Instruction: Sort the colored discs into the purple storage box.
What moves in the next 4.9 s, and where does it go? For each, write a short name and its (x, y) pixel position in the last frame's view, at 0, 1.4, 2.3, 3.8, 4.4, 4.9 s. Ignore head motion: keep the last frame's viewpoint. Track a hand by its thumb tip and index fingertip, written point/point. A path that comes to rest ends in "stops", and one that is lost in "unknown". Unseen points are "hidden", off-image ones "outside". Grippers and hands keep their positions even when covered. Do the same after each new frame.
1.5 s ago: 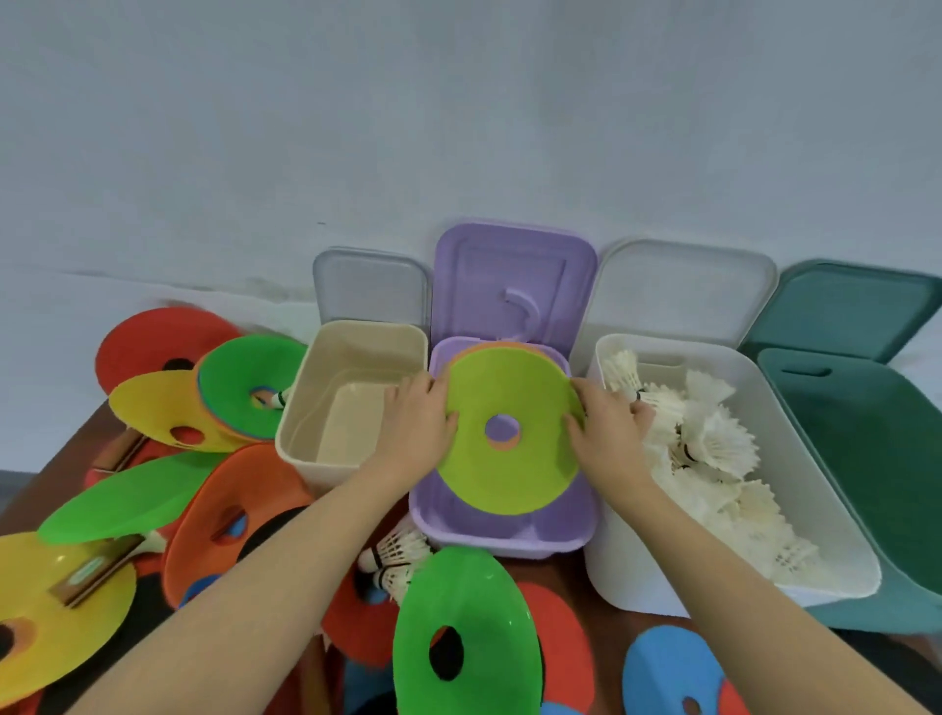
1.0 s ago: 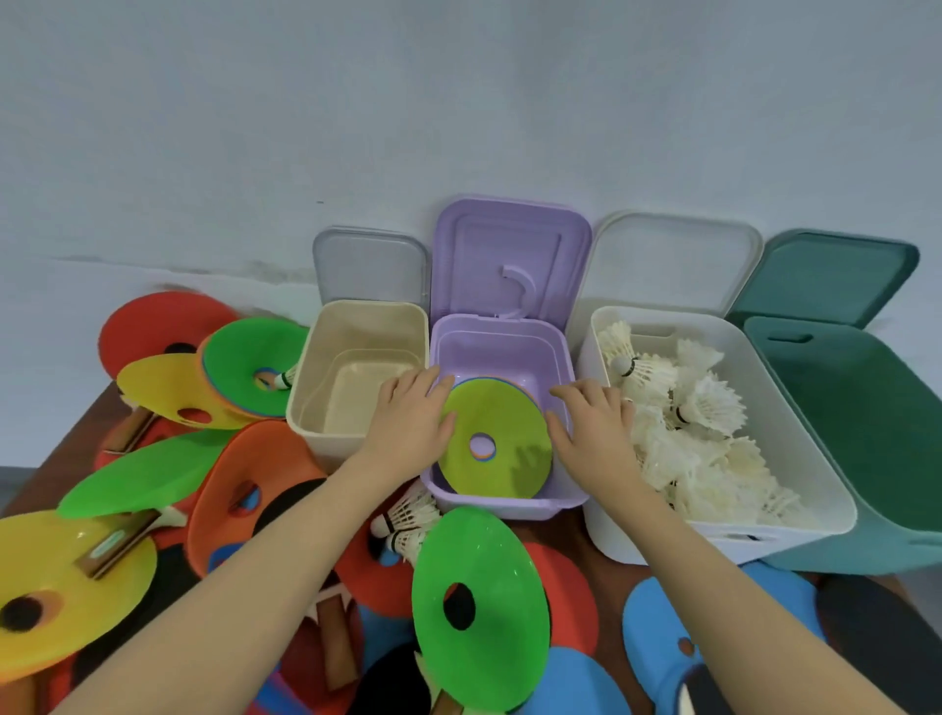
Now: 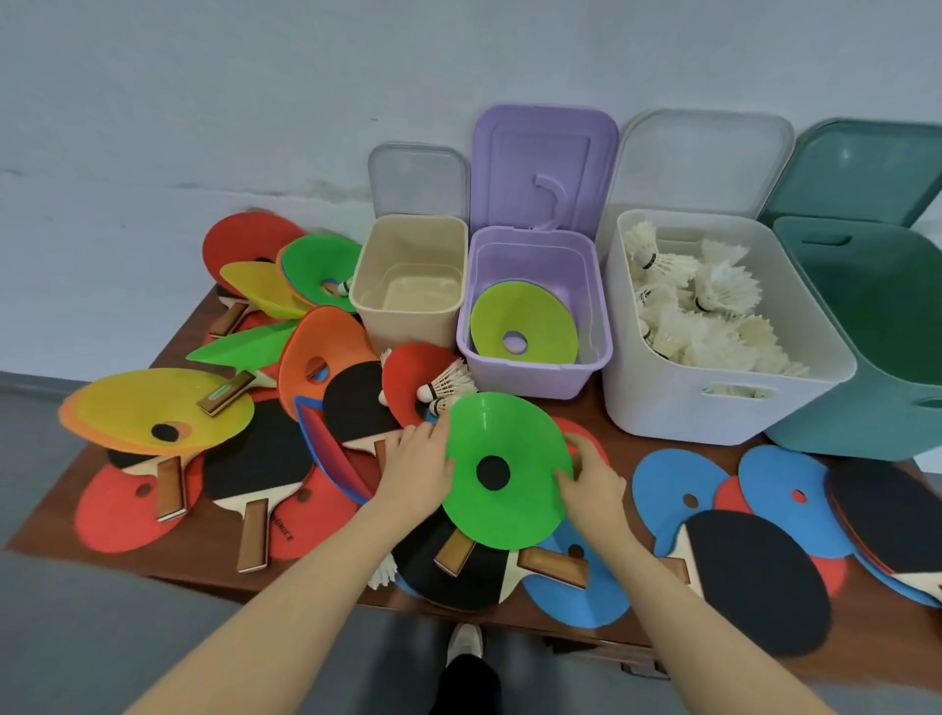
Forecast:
green disc: (503, 470) (472, 443) (356, 390) (526, 303) (519, 325) (519, 325)
red disc: (419, 380) (408, 354) (347, 389) (535, 237) (527, 282) (527, 282)
white shuttlecock: (432, 374) (432, 374) (432, 374) (432, 374) (432, 374) (416, 425)
white shuttlecock: (447, 385) (447, 385) (447, 385) (447, 385) (447, 385) (422, 385)
left hand: (450, 447)/(446, 393) (371, 360)/(378, 337) (282, 334)/(288, 315) (493, 250)/(499, 236) (436, 292)/(444, 285) (413, 385)/(420, 355)
right hand: (559, 469)/(558, 433) (536, 428)/(530, 395) (417, 364)/(419, 338) (579, 275)/(579, 257) (513, 301)/(513, 296) (422, 441)/(439, 400)

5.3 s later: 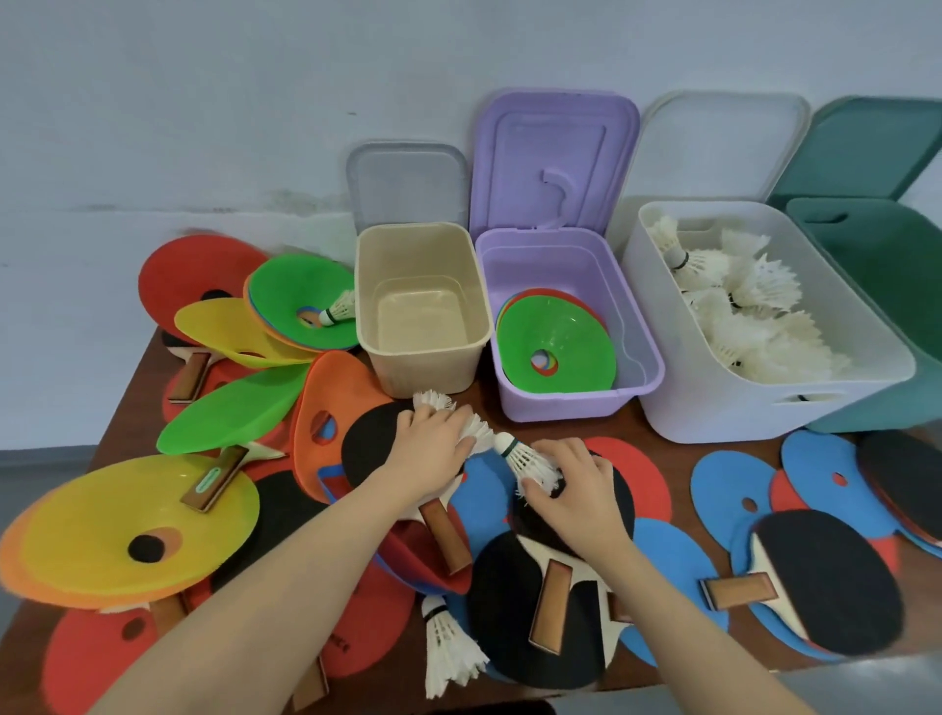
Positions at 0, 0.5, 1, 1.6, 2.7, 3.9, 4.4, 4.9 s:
white shuttlecock: (527, 461) (551, 480) (600, 396) (834, 264) (814, 261) hidden hidden hidden
white shuttlecock: (474, 433) (482, 447) (527, 373) (768, 265) (766, 293) hidden hidden hidden
white shuttlecock: (431, 404) (431, 404) (431, 404) (431, 404) (431, 404) (424, 421) (444, 421) (525, 512)
left hand: (472, 430)/(470, 395) (478, 450)/(485, 400) (519, 388)/(520, 329) (749, 283)/(748, 227) (749, 302)/(736, 257) (351, 464)/(332, 442) (347, 469)/(335, 442) (434, 622)/(404, 587)
right hand: (527, 479)/(527, 449) (548, 491)/(551, 462) (600, 414)/(602, 378) (828, 280)/(850, 248) (804, 287)/(791, 262) (422, 439)/(431, 382) (456, 437)/(457, 432) (543, 537)/(545, 540)

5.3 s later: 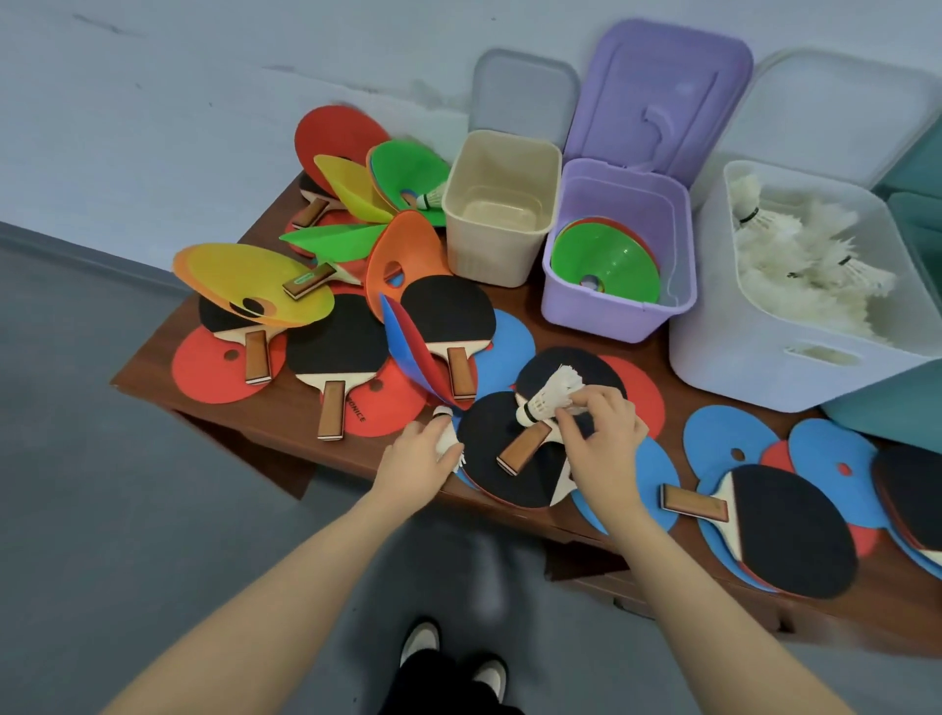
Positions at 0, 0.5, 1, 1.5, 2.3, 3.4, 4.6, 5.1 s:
white shuttlecock: (549, 395) (563, 384) (739, 283) (898, 187) (850, 207) hidden hidden hidden
white shuttlecock: (446, 435) (471, 387) (665, 240) (808, 181) (805, 217) hidden hidden hidden
black table tennis paddle: (447, 315) (447, 315) (447, 315) (447, 315) (447, 315) (447, 315) (449, 314) (493, 319)
red and blue disc stack: (417, 354) (417, 354) (417, 354) (417, 354) (417, 354) (417, 354) (395, 354) (411, 359)
left hand: (458, 439)/(447, 410) (476, 417)/(480, 367) (664, 271)/(676, 231) (807, 198)/(817, 157) (807, 187)/(812, 155) (455, 259)/(451, 242) (350, 310)/(359, 295) (364, 316)/(374, 289)
right hand: (560, 413)/(562, 409) (567, 403)/(565, 401) (754, 283)/(763, 247) (911, 176)/(907, 155) (850, 214)/(836, 202) (546, 256)/(542, 260) (447, 362)/(467, 341) (519, 371)/(517, 350)

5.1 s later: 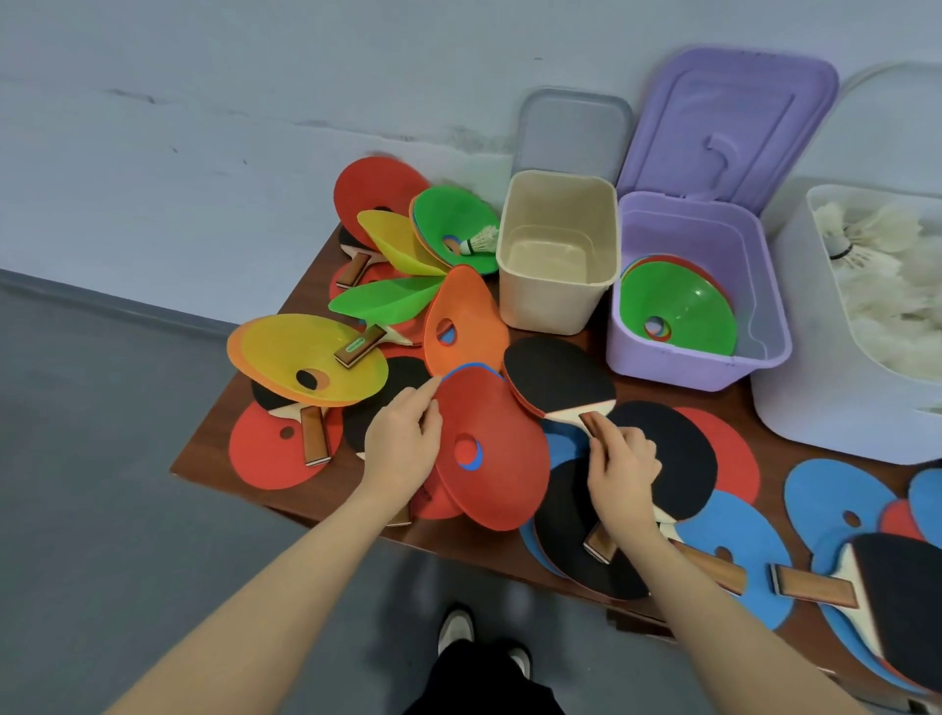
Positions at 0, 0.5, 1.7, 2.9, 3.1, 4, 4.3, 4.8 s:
black table tennis paddle: (559, 379) (581, 390) stops
red and blue disc stack: (489, 447) (488, 408) (468, 356) (462, 347) (465, 349) (520, 455) (515, 451) (585, 347)
orange disc stack: (464, 324) (464, 324) (470, 283) (485, 288) (503, 300) (538, 370) (533, 364) (607, 253)
left hand: (432, 399)/(440, 367) (425, 354)/(436, 325) (416, 315)/(432, 293) (437, 294)/(442, 295) (437, 299)/(444, 300) (474, 374)/(477, 343) (471, 401)/(477, 352) (529, 289)/(539, 251)
right hand: (598, 440)/(592, 415) (550, 421)/(568, 389) (532, 351)/(522, 335) (525, 335)/(520, 330) (530, 347)/(525, 341) (575, 405)/(574, 384) (572, 401)/(575, 382) (659, 303)/(658, 277)

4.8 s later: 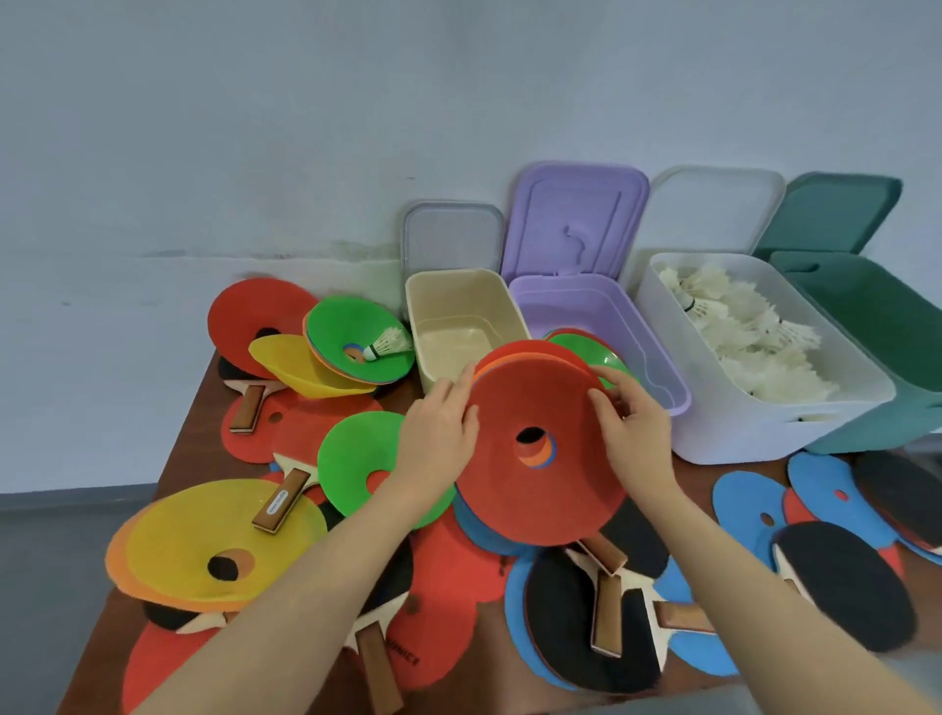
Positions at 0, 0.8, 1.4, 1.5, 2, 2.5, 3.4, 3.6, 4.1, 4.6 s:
red and blue disc stack: (539, 447) (592, 368) stops
orange disc stack: (530, 351) (578, 310) (574, 315) (574, 315) (574, 315) hidden hidden hidden hidden hidden
green disc: (371, 464) (371, 464) (371, 464) (371, 464) (385, 474) (251, 498) (235, 559) (249, 598) (265, 642) (447, 467)
yellow and orange disc stack: (216, 543) (216, 543) (216, 543) (216, 543) (216, 543) (216, 543) (250, 638) (264, 680) outside (429, 554)
left hand: (475, 406)/(472, 364) (552, 322)/(542, 292) (401, 379)/(393, 365) (369, 413)/(361, 390) (342, 471)/(325, 415) (180, 502)/(161, 445) (145, 559)/(129, 504) (155, 605)/(139, 550) (164, 681)/(133, 614) (376, 473)/(350, 414)
right hand: (594, 393)/(586, 370) (622, 325)/(616, 315) (485, 359)/(474, 351) (457, 392)/(449, 385) (437, 474)/(437, 436) (329, 498)/(315, 450) (312, 560)/(307, 517) (330, 591)/(324, 543) (352, 626)/(345, 572) (518, 458)/(515, 415)

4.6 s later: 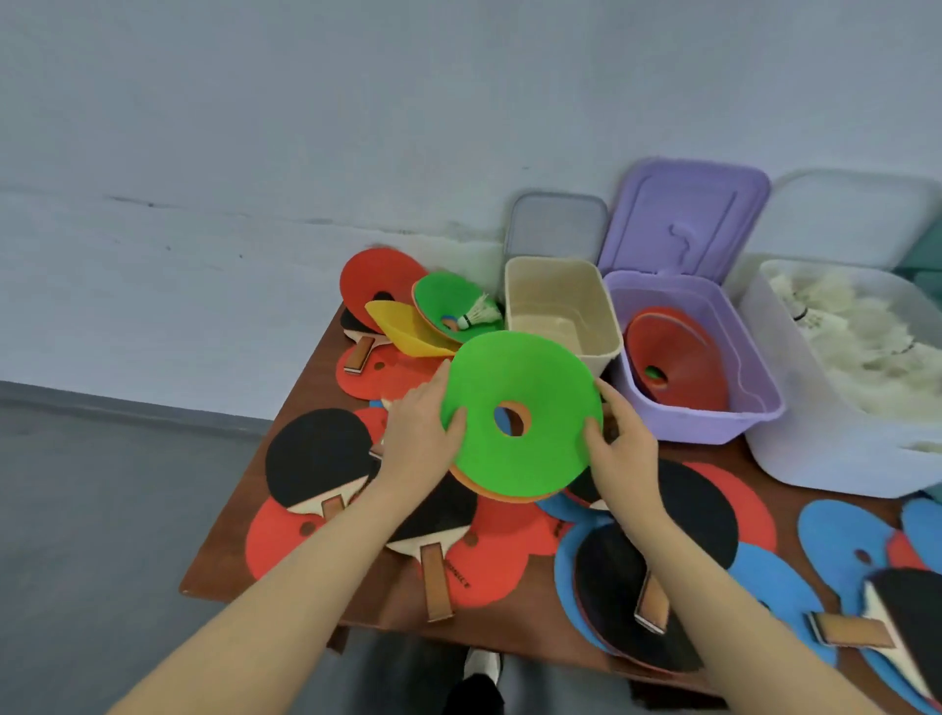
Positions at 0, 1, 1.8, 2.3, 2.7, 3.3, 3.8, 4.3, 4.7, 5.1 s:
white shuttlecock: (478, 314) (478, 314) (478, 314) (478, 314) (478, 314) (446, 336) (456, 378) (508, 393) (523, 429) (523, 429)
green disc: (521, 414) (673, 354) (678, 363) stops
yellow and orange disc stack: (493, 492) (660, 408) hidden hidden hidden hidden hidden hidden hidden hidden
yellow disc: (406, 329) (406, 329) (406, 329) (406, 329) (407, 329) (401, 298) (398, 298) (410, 291) (401, 273) (395, 315)
green, blue and orange disc stack: (456, 307) (456, 307) (456, 307) (456, 307) (445, 299) (415, 343) (409, 357) (414, 353) (402, 350) (402, 373)
left hand: (460, 404)/(446, 351) (627, 321)/(625, 291) (464, 292)/(458, 267) (378, 304)/(360, 293) (374, 308)/(374, 286) (384, 322)/(379, 296) (363, 333)/(370, 295) (371, 329)/(370, 287) (351, 310)/(350, 271) (354, 349)/(353, 315)
right hand: (587, 417)/(590, 379) (711, 347)/(722, 333) (539, 295)/(533, 285) (422, 327)/(435, 306) (445, 324)/(430, 310) (414, 336)/(410, 337) (444, 368)/(452, 363) (487, 388)/(498, 377) (438, 359)/(471, 341) (437, 373)/(448, 350)

